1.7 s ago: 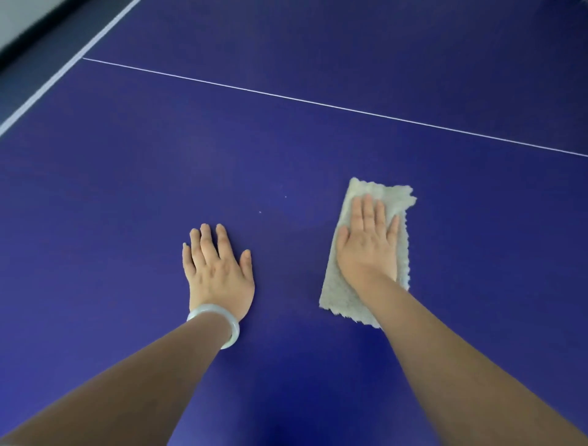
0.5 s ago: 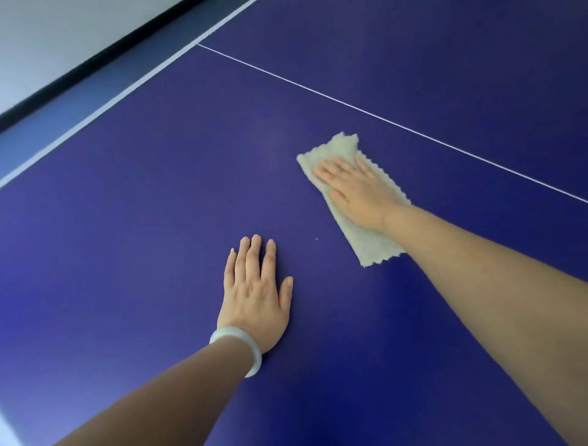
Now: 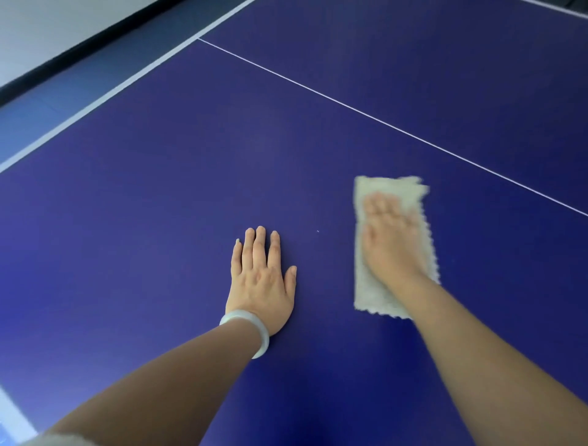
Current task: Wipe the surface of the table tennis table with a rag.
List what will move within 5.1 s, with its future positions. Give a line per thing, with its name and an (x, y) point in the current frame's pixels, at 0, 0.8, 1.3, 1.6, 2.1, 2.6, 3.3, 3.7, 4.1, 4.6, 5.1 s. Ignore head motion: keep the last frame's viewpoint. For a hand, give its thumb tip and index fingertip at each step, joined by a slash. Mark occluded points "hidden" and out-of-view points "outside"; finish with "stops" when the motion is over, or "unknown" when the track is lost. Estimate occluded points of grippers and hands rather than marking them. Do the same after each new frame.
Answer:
light grey rag: (394, 246) (364, 328) (373, 293) (267, 279) (260, 324) (282, 347) (205, 275) (203, 191) (284, 274) (210, 327) (136, 406)
left hand: (290, 264)/(270, 233) (287, 265)/(275, 239) (182, 253)/(183, 224) (177, 251)/(183, 220) (177, 251)/(183, 222) (178, 253)/(183, 226) (66, 260)/(68, 233) (65, 259)/(65, 231) (73, 261)/(64, 232) (75, 264)/(63, 234) (79, 266)/(66, 235)
right hand: (373, 224)/(370, 198) (355, 290)/(378, 263) (362, 257)/(384, 233) (244, 266)/(236, 237) (239, 307)/(236, 271) (271, 309)/(298, 278) (186, 248)/(212, 218) (178, 176)/(183, 153) (261, 251)/(271, 221) (191, 301)/(207, 266) (116, 386)/(123, 343)

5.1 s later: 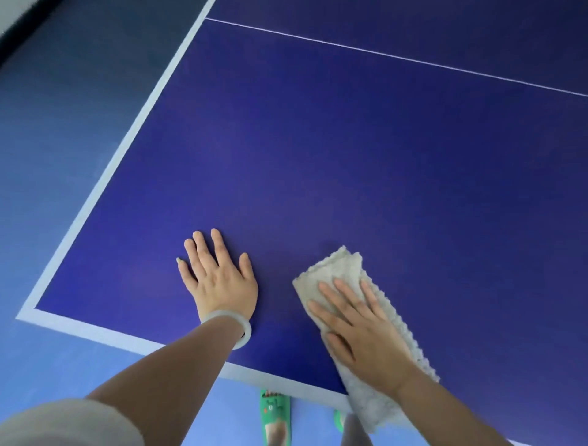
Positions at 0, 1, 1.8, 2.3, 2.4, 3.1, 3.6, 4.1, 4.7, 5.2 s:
light grey rag: (362, 333) (430, 387) (459, 427) outside outside outside outside outside outside outside
left hand: (239, 256)/(209, 235) (258, 371)/(219, 302) (315, 404)/(274, 355) outside outside outside outside outside outside outside
right hand: (332, 330)/(316, 299) (402, 370)/(429, 344) outside/(454, 413) outside outside outside outside outside outside outside

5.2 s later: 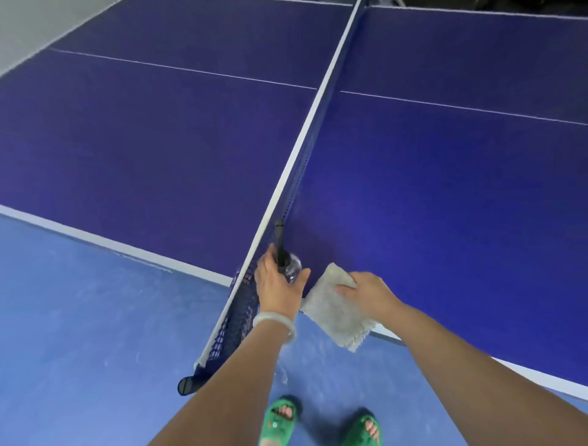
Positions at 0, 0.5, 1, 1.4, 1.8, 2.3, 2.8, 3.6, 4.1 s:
light grey rag: (336, 307) (344, 305) (361, 331) (427, 429) outside outside hidden hidden hidden
clear spray bottle with black nozzle: (285, 259) (303, 263) (310, 298) (379, 364) outside outside hidden hidden hidden
left hand: (307, 274)/(275, 252) (332, 254)/(320, 242) (328, 300)/(320, 299) (403, 380)/(389, 376) outside outside unknown
right hand: (335, 287)/(343, 296) (346, 282)/(349, 290) (365, 309)/(368, 317) (440, 406)/(437, 412) outside outside unknown

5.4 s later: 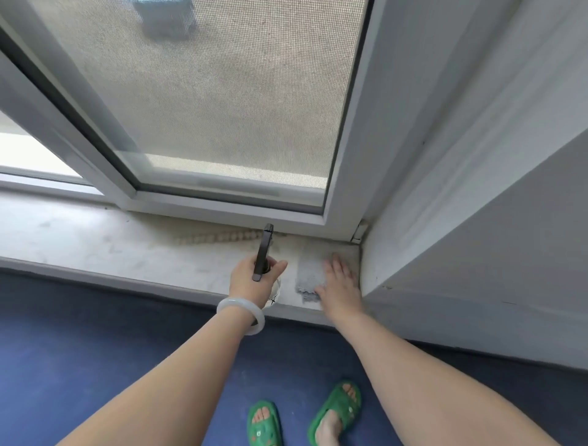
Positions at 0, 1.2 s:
clear spray bottle with black nozzle: (265, 268) (286, 242)
left hand: (283, 261)/(275, 270) (312, 245)/(283, 240)

